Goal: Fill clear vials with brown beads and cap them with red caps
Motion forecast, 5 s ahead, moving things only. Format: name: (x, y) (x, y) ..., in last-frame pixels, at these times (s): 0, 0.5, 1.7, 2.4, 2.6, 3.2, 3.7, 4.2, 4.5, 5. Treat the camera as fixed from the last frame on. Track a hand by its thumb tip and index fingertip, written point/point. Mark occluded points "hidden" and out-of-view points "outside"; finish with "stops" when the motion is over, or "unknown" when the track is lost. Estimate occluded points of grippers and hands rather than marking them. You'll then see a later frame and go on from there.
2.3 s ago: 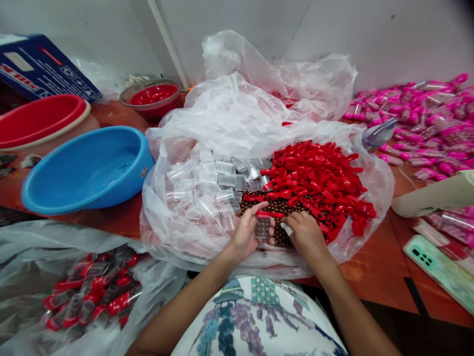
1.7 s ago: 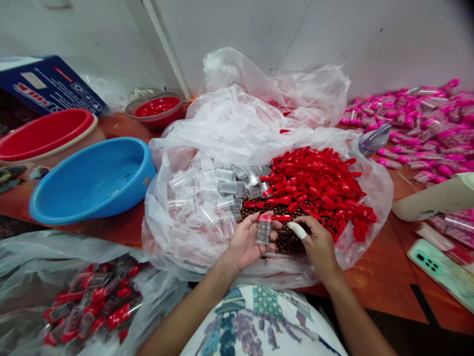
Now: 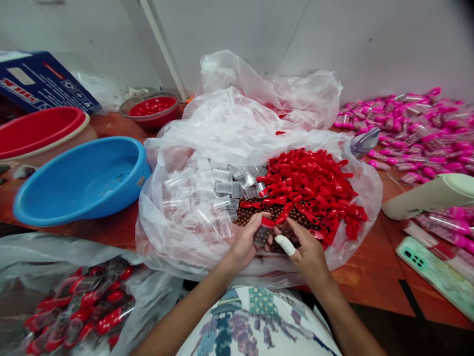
clear plastic vial: (262, 235) (266, 244) (255, 254) (255, 254) (255, 254) (255, 254) (255, 254) hidden hidden hidden
red plastic cap: (269, 222) (269, 229) (258, 242) (258, 242) (258, 242) (258, 242) hidden hidden hidden hidden
clear plastic vial: hidden hidden (242, 208) (264, 215) (271, 216) (286, 220) (284, 225) (278, 226) (279, 226) (271, 241)
red plastic cap: hidden hidden hidden (308, 227) (308, 226) (310, 221) (300, 218) (283, 215) (280, 215) (272, 227)
left hand: (262, 216)/(272, 214) (265, 219)/(278, 220) (251, 212)/(251, 208) (265, 212)/(267, 207) (277, 215)/(278, 211) (287, 219)/(286, 214) (282, 229)/(283, 220) (282, 231)/(282, 220) (280, 230)/(278, 220) (267, 214)/(283, 223)
right hand: (282, 239)/(283, 221) (269, 249)/(269, 222) (265, 212)/(254, 202) (309, 226)/(316, 207) (309, 225)/(318, 207) (315, 224)/(315, 208) (300, 217)/(300, 206) (291, 223)/(287, 212) (278, 235)/(282, 209) (277, 246)/(272, 224)

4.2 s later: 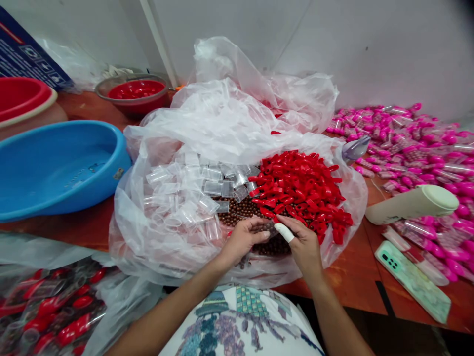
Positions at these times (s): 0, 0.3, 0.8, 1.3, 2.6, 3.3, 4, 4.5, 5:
clear plastic vial: (267, 229) (269, 229) (260, 245) (257, 249) (242, 258) (242, 258) (242, 258) (242, 258) hidden
red plastic cap: (273, 218) (270, 217) (261, 230) (261, 234) (248, 245) (248, 245) (248, 245) (248, 245) hidden
clear plastic vial: hidden hidden hidden hidden (267, 221) (271, 221) (252, 224) (258, 228) (260, 232)
red plastic cap: hidden hidden hidden hidden hidden hidden (264, 206) (271, 217) (260, 217)
left hand: (272, 235)/(271, 223) (270, 234)/(267, 224) (257, 217)/(272, 227) (261, 226)/(269, 239) (266, 221)/(269, 214) (270, 226)/(271, 215) (252, 233)/(253, 218) (259, 233)/(260, 223) (259, 234)/(260, 224)
right hand: (281, 228)/(277, 216) (266, 239)/(272, 213) (265, 250)/(261, 228) (264, 253)/(262, 228) (307, 235)/(294, 219) (303, 224)/(292, 211) (269, 212)/(264, 206) (272, 216)/(269, 209) (257, 241)/(264, 213)

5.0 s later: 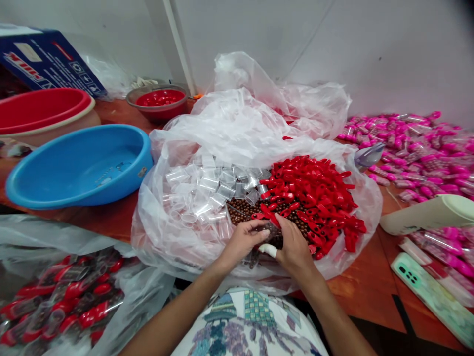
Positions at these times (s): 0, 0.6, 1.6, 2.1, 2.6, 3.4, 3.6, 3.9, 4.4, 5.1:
clear plastic vial: (271, 232) (265, 244) (248, 250) (248, 250) (248, 250) (248, 250) (248, 250) hidden hidden hidden
red plastic cap: (271, 218) (268, 231) (253, 237) (253, 237) (253, 237) (253, 237) hidden hidden hidden hidden
clear plastic vial: hidden hidden hidden (237, 213) (270, 220) (286, 221) (286, 223) (280, 223) (277, 225) (274, 233)
red plastic cap: hidden hidden hidden hidden (319, 224) (308, 221) (305, 218) (300, 216) (285, 217) (279, 220)
left hand: (271, 233)/(271, 224) (262, 214)/(280, 231) (226, 234)/(240, 225) (237, 219)/(241, 211) (271, 219)/(275, 216) (284, 223)/(287, 217) (283, 227)/(285, 218) (279, 228)/(281, 218) (278, 230)/(279, 219) (273, 213)/(282, 227)
right hand: (268, 241)/(276, 214) (270, 250)/(271, 225) (252, 268)/(255, 234) (276, 221)/(265, 212) (314, 234)/(314, 223) (307, 226)/(307, 217) (305, 225)/(306, 213) (304, 225)/(302, 212) (293, 235)/(290, 218) (271, 241)/(277, 217)

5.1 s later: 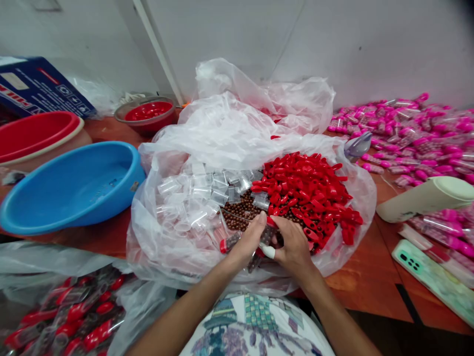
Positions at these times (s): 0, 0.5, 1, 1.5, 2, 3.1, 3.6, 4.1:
clear plastic vial: (267, 234) (251, 234) (260, 242) (263, 246) (264, 244) (265, 234) (253, 221) (265, 230)
red plastic cap: (272, 222) (259, 222) (266, 230) (270, 235) (274, 235) (271, 219) (256, 208) (270, 214)
left hand: (264, 215)/(276, 228) (252, 213)/(262, 218) (259, 216)/(274, 234) (261, 216)/(278, 243) (261, 211)/(279, 240) (260, 201)/(276, 228) (246, 194)/(262, 218) (259, 200)/(275, 224)
right hand: (266, 243)/(270, 218) (289, 229)/(277, 226) (273, 226)/(263, 220) (277, 233)/(265, 223) (285, 234)/(262, 227) (280, 215)/(269, 210) (287, 231)/(277, 228) (279, 208)/(276, 201)

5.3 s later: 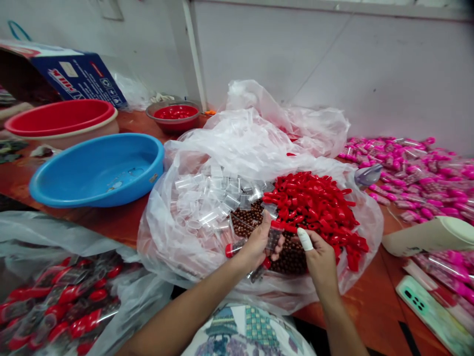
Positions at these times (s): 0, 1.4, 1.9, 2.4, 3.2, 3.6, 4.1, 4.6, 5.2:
clear plastic vial: hidden hidden hidden (257, 211) (270, 229) (282, 229) (275, 220) (269, 221) (269, 231)
right hand: (300, 234)/(296, 230) (267, 259)/(258, 242) (294, 248)/(276, 231) (309, 247)/(296, 221) (313, 259)/(300, 236) (318, 259)/(305, 238) (312, 253)/(301, 234) (306, 237)/(299, 227) (295, 223)/(290, 215)

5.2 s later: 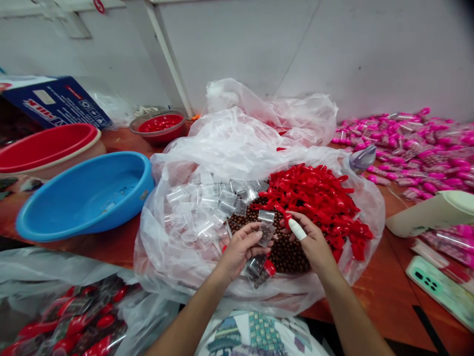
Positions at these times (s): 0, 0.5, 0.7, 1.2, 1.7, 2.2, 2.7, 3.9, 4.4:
clear plastic vial: (266, 234) (268, 237) (270, 240) (269, 243) (269, 247) (271, 250) (270, 252) (278, 252) (263, 239)
red plastic cap: (289, 220) (290, 221) (288, 223) (287, 227) (278, 236) (280, 238) (279, 242) (283, 239) (269, 227)
left hand: (262, 233)/(265, 227) (263, 234)/(266, 227) (264, 237)/(268, 227) (264, 241)/(270, 232) (264, 243)/(268, 233) (267, 247)/(271, 235) (266, 248)/(272, 236) (277, 250)/(277, 230) (264, 239)/(263, 220)
right hand: (292, 222)/(287, 213) (293, 228)/(294, 216) (292, 229)/(292, 217) (288, 234)/(292, 218) (284, 245)/(285, 238) (287, 247)/(288, 240) (288, 254)/(286, 247) (289, 249)/(282, 234) (298, 246)/(287, 237)

